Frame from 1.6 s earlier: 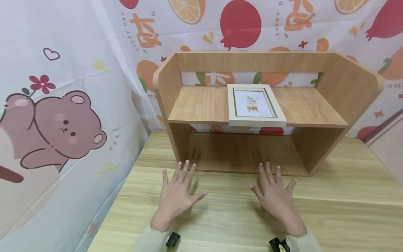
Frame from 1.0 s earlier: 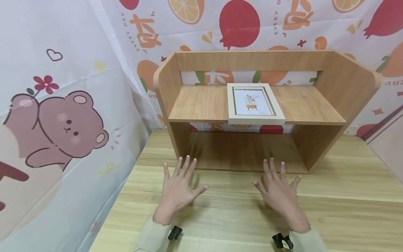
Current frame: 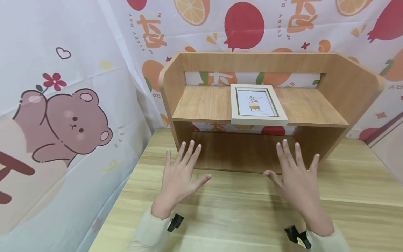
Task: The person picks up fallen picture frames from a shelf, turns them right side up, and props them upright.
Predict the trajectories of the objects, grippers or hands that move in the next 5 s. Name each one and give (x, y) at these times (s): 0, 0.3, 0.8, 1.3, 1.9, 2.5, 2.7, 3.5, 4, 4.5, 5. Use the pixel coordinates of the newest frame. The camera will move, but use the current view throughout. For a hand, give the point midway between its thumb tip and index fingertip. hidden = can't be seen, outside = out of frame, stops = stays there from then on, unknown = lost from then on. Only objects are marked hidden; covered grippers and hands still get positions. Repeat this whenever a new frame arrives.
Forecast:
cream picture frame with plant print: (257, 104) (257, 104) (257, 104) (257, 104) (255, 103) (255, 103) (255, 104) (255, 103) (256, 96) (257, 93) (257, 90)
left hand: (195, 160) (198, 148) (210, 115) (219, 100) (220, 104) (224, 108) (225, 109) (229, 109) (227, 106) (227, 105) (228, 103)
right hand: (260, 157) (267, 144) (280, 109) (274, 102) (269, 105) (267, 108) (267, 108) (267, 107) (267, 104) (268, 104) (269, 100)

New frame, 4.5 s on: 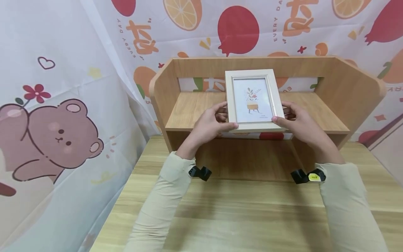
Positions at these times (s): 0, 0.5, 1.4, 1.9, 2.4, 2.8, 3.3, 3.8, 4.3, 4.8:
cream picture frame with plant print: (253, 99) (253, 96) (254, 88) (256, 86) (260, 86) (261, 85) (263, 85) (266, 85) stops
left hand: (222, 112) (224, 110) (225, 108) (227, 111) (230, 114) (231, 114) (232, 116) (234, 117) stops
right hand: (265, 110) (266, 106) (268, 100) (269, 97) stops

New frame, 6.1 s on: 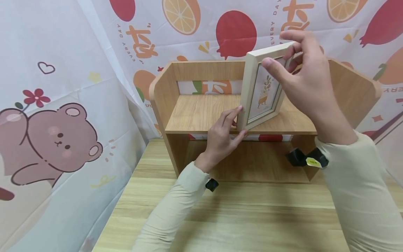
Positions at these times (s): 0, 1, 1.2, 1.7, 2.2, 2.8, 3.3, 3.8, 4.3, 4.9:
left hand: (235, 119) (235, 120) (234, 120) (231, 120) (234, 121) (238, 123) (241, 123) (244, 123) (246, 122) (243, 120)
right hand: (263, 49) (245, 58) (244, 58) (242, 58) (246, 57) (247, 55) (247, 55) (252, 55) stops

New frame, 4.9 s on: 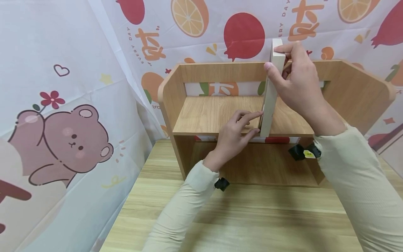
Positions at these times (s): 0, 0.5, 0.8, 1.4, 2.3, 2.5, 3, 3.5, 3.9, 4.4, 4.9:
cream picture frame with plant print: (271, 90) (271, 89) (267, 90) (260, 91) (261, 92) (261, 92) (261, 92) (261, 92) (260, 92) stops
left hand: (251, 122) (248, 121) (241, 119) (228, 117) (224, 117) stops
right hand: (263, 57) (262, 58) (254, 58) (239, 61) (237, 66) (237, 66) (239, 66) (241, 66) (237, 64) (235, 63) (232, 61)

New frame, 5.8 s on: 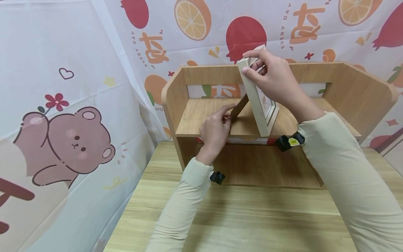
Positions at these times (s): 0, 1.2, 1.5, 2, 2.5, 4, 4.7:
left hand: (222, 110) (246, 123) (250, 120) (252, 119) (251, 118) (239, 116) (234, 115)

